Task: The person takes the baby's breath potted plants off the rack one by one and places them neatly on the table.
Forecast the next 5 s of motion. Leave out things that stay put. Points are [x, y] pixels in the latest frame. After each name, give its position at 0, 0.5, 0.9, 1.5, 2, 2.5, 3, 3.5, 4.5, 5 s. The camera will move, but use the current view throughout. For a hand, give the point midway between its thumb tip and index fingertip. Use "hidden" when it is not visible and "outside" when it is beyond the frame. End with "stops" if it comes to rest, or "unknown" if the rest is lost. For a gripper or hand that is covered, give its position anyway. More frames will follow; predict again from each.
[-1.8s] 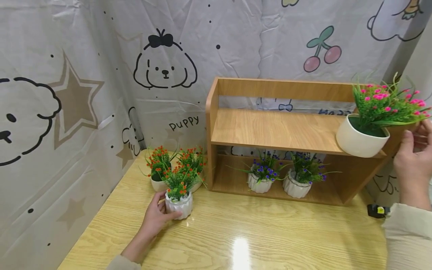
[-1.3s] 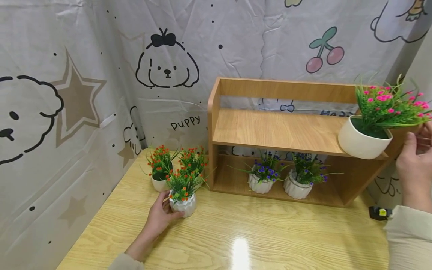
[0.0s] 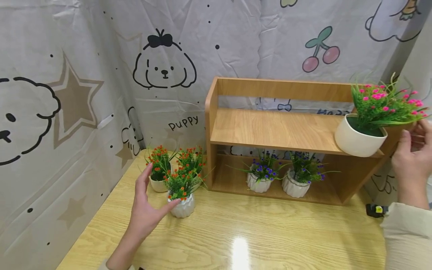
pink flower plant in cream pot: [367, 121] [367, 121] [367, 121] [368, 121] [373, 121] [380, 123] [380, 123] [371, 124] [353, 124] [334, 123]
left hand: [167, 180] [233, 155] [304, 136] [343, 132] [346, 138] [351, 141] [355, 143] [348, 140] [336, 140] [319, 140]
right hand: [406, 124] [406, 123] [406, 123] [406, 123] [406, 123] [402, 124] [402, 125] [393, 124] [395, 125] [403, 125]

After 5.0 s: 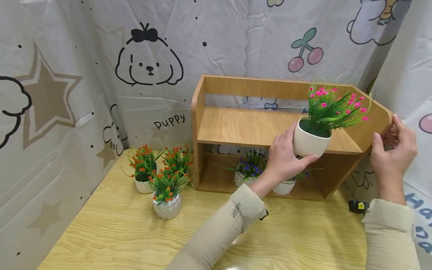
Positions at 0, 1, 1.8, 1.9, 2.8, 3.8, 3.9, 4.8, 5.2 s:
pink flower plant in cream pot: [318, 122] [282, 117] [258, 120] [253, 121] [199, 134] [130, 157] [125, 158] [114, 178] [116, 186]
left hand: [304, 139] [270, 134] [247, 139] [243, 140] [192, 153] [133, 176] [129, 177] [117, 194] [117, 198]

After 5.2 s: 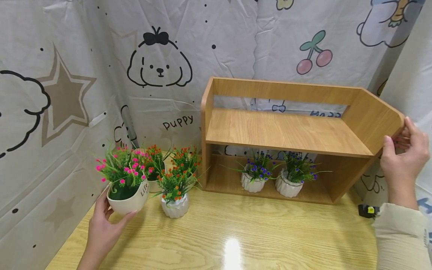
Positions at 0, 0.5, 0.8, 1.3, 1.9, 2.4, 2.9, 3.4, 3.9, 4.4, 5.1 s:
pink flower plant in cream pot: [127, 184] [131, 189] [135, 191] [140, 192] [144, 192] stops
left hand: [126, 196] [130, 200] [132, 203] [136, 204] [141, 202] [141, 202] [139, 202] [129, 192] [141, 176] [240, 198] [246, 178]

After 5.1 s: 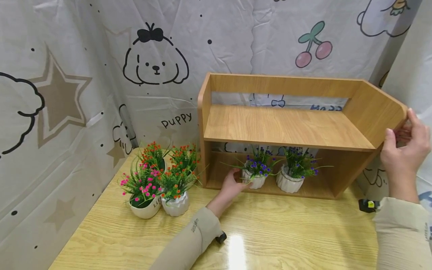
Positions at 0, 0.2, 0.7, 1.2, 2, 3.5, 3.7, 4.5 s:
purple flower plant in white ribbed pot: [256, 170] [256, 171] [257, 171] [256, 171] [258, 176] [203, 214] [195, 217] [168, 229]
left hand: [246, 175] [251, 172] [255, 171] [256, 170] [255, 175] [202, 206] unknown

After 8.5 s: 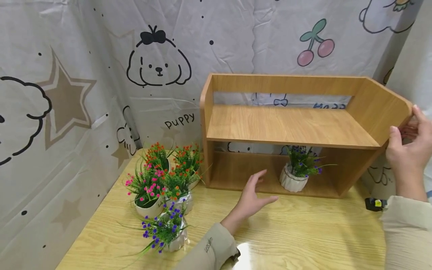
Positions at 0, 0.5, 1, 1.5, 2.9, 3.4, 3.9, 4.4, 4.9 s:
purple flower plant in white ribbed pot: [297, 171] [297, 171] [298, 171] [298, 172] [291, 176] [287, 181] [283, 182] [280, 191] [274, 202]
left hand: [271, 182] [283, 174] [287, 173] [289, 174] [284, 181] [281, 186] [276, 187] [273, 195] [268, 207]

